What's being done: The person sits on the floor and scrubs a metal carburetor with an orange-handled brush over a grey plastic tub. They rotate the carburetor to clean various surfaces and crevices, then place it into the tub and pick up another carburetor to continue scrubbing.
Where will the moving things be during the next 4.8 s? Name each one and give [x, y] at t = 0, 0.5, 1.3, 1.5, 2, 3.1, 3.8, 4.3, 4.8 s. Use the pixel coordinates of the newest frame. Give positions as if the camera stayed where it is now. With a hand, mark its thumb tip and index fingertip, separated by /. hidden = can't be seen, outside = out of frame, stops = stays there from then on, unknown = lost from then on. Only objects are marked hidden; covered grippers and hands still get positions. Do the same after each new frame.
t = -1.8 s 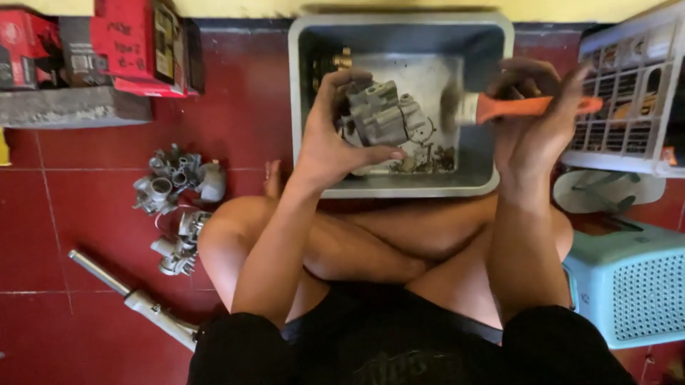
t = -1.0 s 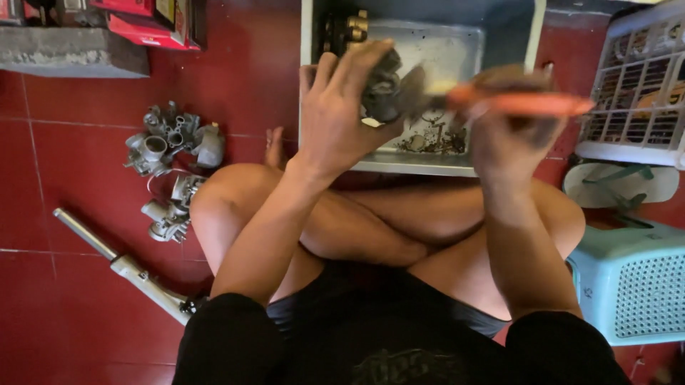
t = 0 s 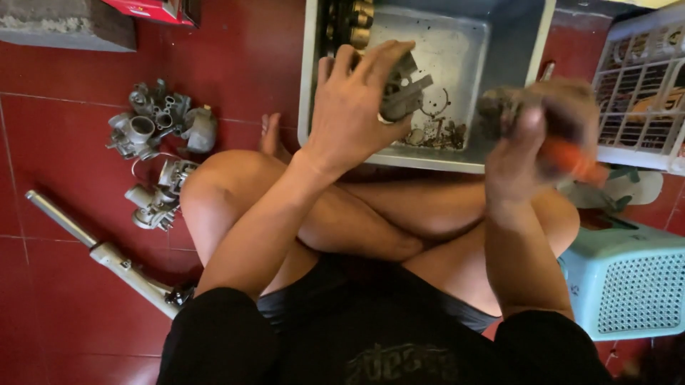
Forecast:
grey metal carburetor body: [400, 88] [364, 65] [378, 76] [381, 79] [355, 63] [332, 59] [334, 53] stops
orange-handled brush: [546, 144] [530, 92] [493, 127] [485, 111] [435, 71] [502, 75] [428, 115] [418, 94] [386, 112]
small metal screw fitting with spring: hidden hidden hidden hidden hidden [408, 58] [375, 80] [374, 83] [388, 78]
left hand: [411, 118]/[408, 44] [333, 44]/[395, 40] [348, 46]/[387, 39] [355, 47]/[392, 37] [316, 33]/[346, 27] [282, 33]/[336, 13] [293, 33]/[323, 13] [308, 38]/[326, 19] [310, 32]/[325, 19]
right hand: [536, 116]/[531, 110] [503, 71]/[512, 69] [456, 113]/[468, 104] [460, 87]/[470, 82] [434, 83]/[438, 61] [431, 80]/[439, 59] [374, 87]/[378, 75] [377, 74]/[406, 128] [377, 72]/[386, 76]

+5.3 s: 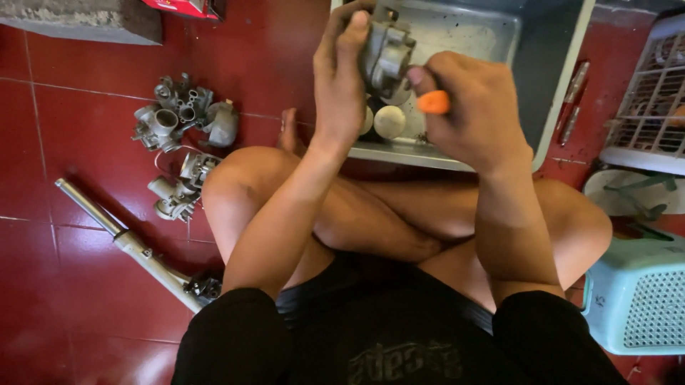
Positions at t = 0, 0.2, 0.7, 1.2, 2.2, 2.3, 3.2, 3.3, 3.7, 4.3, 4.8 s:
grey metal carburetor body: [386, 53] [383, 51] [379, 55] [381, 54] [376, 49] [371, 47] [385, 54] [385, 52] [370, 45] [364, 49] [379, 74]
orange-handled brush: [437, 104] [501, 98] [456, 109] [449, 114] [506, 88] [559, 84] [506, 119] [540, 111] [467, 106] [528, 119] [499, 149]
small metal screw fitting with spring: [438, 69] [444, 67] [412, 81] [411, 88] [414, 74] [409, 69] [417, 75] [418, 76] [405, 68] [446, 61] [425, 81]
left hand: [358, 20]/[377, 12] [357, 20]/[372, 9] [343, 24]/[379, 16] [344, 15]/[373, 30] [347, 24]/[369, 1] [338, 21]/outside [359, 26]/[378, 13] [355, 23]/[378, 9] [323, 12]/[366, 4] [317, 17]/outside [345, 43]/[400, 26]
right hand: [415, 71]/[433, 89] [465, 60]/[468, 104] [427, 74]/[453, 108] [421, 77]/[438, 108] [475, 56]/[457, 49] [612, 72]/[530, 22] [432, 94]/[432, 89] [472, 76]/[467, 95] [405, 78]/[412, 59] [459, 65]/[474, 58] [431, 91]/[450, 77]

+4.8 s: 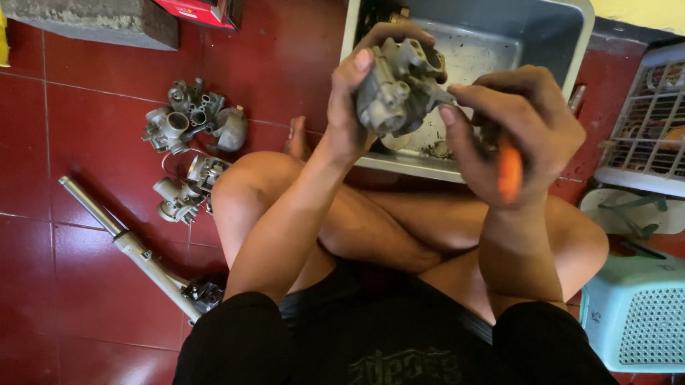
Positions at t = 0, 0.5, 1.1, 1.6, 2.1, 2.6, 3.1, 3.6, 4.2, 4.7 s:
grey metal carburetor body: [397, 86] [415, 102] [417, 99] [413, 99] [429, 118] [425, 112] [441, 50] [427, 50] [448, 83] [449, 78]
orange-handled brush: [506, 160] [464, 159] [520, 130] [518, 137] [511, 121] [494, 131] [486, 123] [610, 134] [575, 85] [566, 51]
left hand: [368, 56]/[418, 43] [410, 81]/[419, 58] [409, 79]/[413, 50] [393, 71]/[424, 60] [435, 97]/[432, 74] [454, 120]/[413, 22] [458, 103]/[423, 11] [431, 98]/[407, 19] [447, 132]/[435, 45] [443, 128]/[436, 43]
right hand: [444, 104]/[463, 92] [430, 109]/[441, 103] [445, 100]/[458, 85] [433, 127]/[468, 71] [463, 122]/[459, 76] [467, 106]/[445, 66] [453, 100]/[478, 54] [634, 91]/[604, 52] [487, 82]/[508, 87] [486, 61]/[491, 74]

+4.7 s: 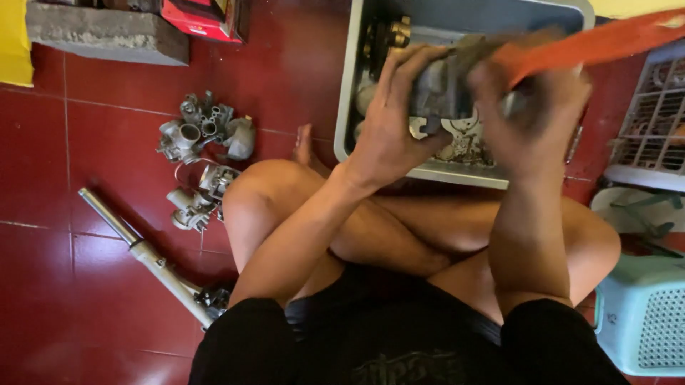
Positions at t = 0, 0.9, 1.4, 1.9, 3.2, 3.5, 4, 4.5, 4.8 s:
grey metal carburetor body: [449, 83] [408, 50] [394, 45] [399, 45] [398, 46] [406, 52] [396, 55] [416, 65] [422, 68]
orange-handled brush: [562, 53] [569, 71] [458, 107] [457, 92] [418, 109] [424, 112] [513, 93] [544, 66] [557, 73]
left hand: [445, 132]/[435, 50] [383, 60]/[389, 29] [351, 37]/[393, 29] [354, 47]/[391, 33] [358, 45]/[371, 22] [374, 52]/[390, 32] [354, 48]/[378, 34] [421, 73]/[403, 35] [422, 77]/[408, 44]
right hand: [484, 65]/[490, 78] [491, 70]/[514, 59] [418, 78]/[428, 70] [408, 72]/[423, 76] [412, 82]/[404, 52] [416, 73]/[414, 67] [452, 69]/[440, 58] [446, 79]/[466, 76] [448, 92]/[469, 100]

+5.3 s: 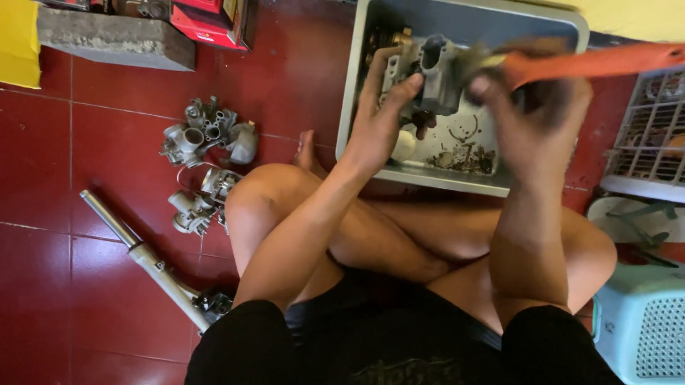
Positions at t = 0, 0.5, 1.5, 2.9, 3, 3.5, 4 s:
grey metal carburetor body: [426, 75] [447, 87] [442, 95] [400, 73] [392, 64] [400, 77] [392, 75]
orange-handled brush: [562, 66] [578, 62] [595, 65] [517, 45] [530, 41] [476, 90] [494, 91]
left hand: [417, 81]/[415, 60] [450, 126]/[429, 57] [447, 128]/[434, 64] [410, 58]/[403, 31] [384, 51]/[388, 29] [401, 61]/[401, 38] [389, 60]/[394, 56]
right hand: [479, 80]/[508, 51] [484, 98]/[504, 90] [518, 79]/[539, 85] [469, 64]/[464, 59] [456, 68]/[467, 69] [430, 91]/[447, 84] [410, 110]/[431, 98]

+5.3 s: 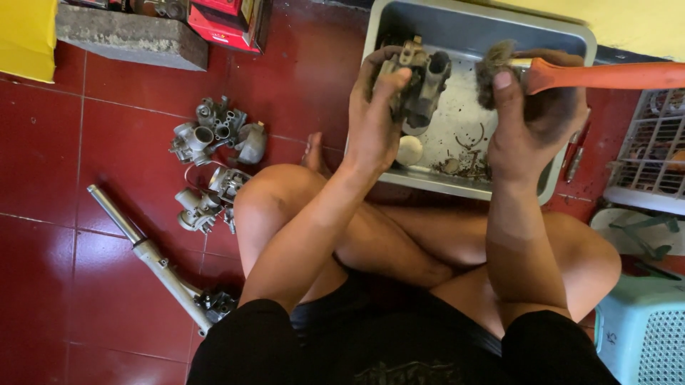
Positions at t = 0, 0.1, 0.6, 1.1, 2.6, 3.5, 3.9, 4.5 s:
grey metal carburetor body: [417, 86] [415, 89] [373, 107] [388, 93] [419, 97] [413, 93] [402, 85] [421, 87]
orange-handled brush: [580, 77] [582, 78] [573, 89] [575, 90] [452, 100] [528, 90] [503, 107] [590, 86]
left hand: [404, 73]/[402, 55] [416, 89]/[401, 60] [303, 62]/[373, 65] [330, 51]/[379, 54] [424, 89]/[416, 71] [404, 69]/[406, 74] [401, 67]/[395, 55] [417, 98]/[408, 59]
right hand: [508, 73]/[537, 62] [512, 71]/[541, 60] [502, 82]/[539, 69] [506, 82]/[542, 68] [438, 100]/[454, 84] [450, 83]/[474, 74] [424, 129]/[430, 129] [501, 80]/[527, 63]

